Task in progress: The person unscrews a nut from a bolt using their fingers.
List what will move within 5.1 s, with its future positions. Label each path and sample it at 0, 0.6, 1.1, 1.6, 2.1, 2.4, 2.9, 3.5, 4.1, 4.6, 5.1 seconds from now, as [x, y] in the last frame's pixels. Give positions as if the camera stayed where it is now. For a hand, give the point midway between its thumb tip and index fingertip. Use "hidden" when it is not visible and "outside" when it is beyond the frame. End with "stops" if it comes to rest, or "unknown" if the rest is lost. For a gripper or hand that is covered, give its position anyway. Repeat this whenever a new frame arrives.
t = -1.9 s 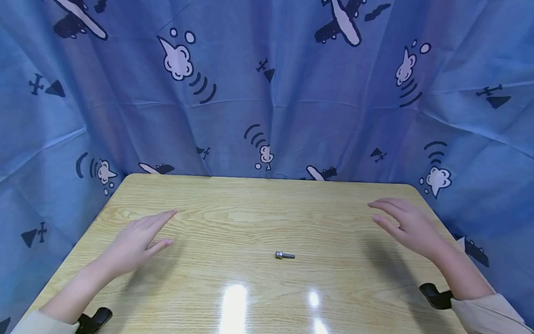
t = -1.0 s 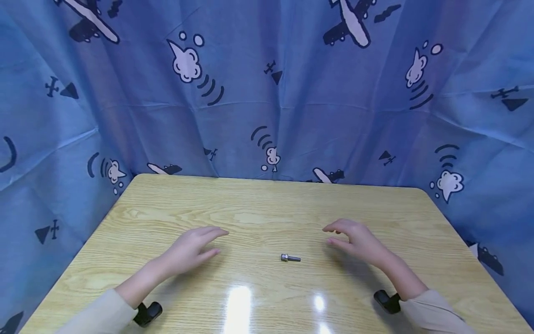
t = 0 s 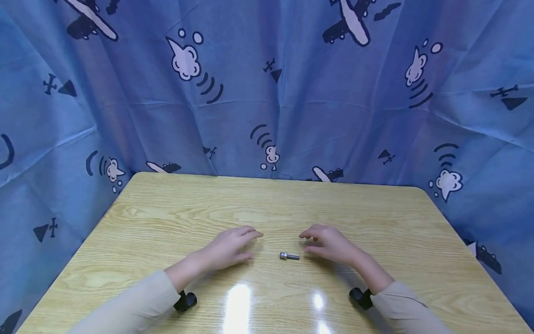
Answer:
silver metal bolt: [290, 256] [290, 256] [290, 256] [290, 256] [288, 257] [287, 257] [287, 248] [286, 233] stops
small silver hex nut: [285, 256] [285, 256] [285, 256] [285, 256] [286, 257] [286, 257] [286, 248] [286, 233] stops
left hand: [268, 243] [283, 244] [289, 251] [291, 256] [293, 258] [292, 258] [296, 250] [296, 236] stops
right hand: [311, 243] [307, 245] [304, 249] [302, 251] [299, 254] [297, 256] [293, 251] [294, 231] stops

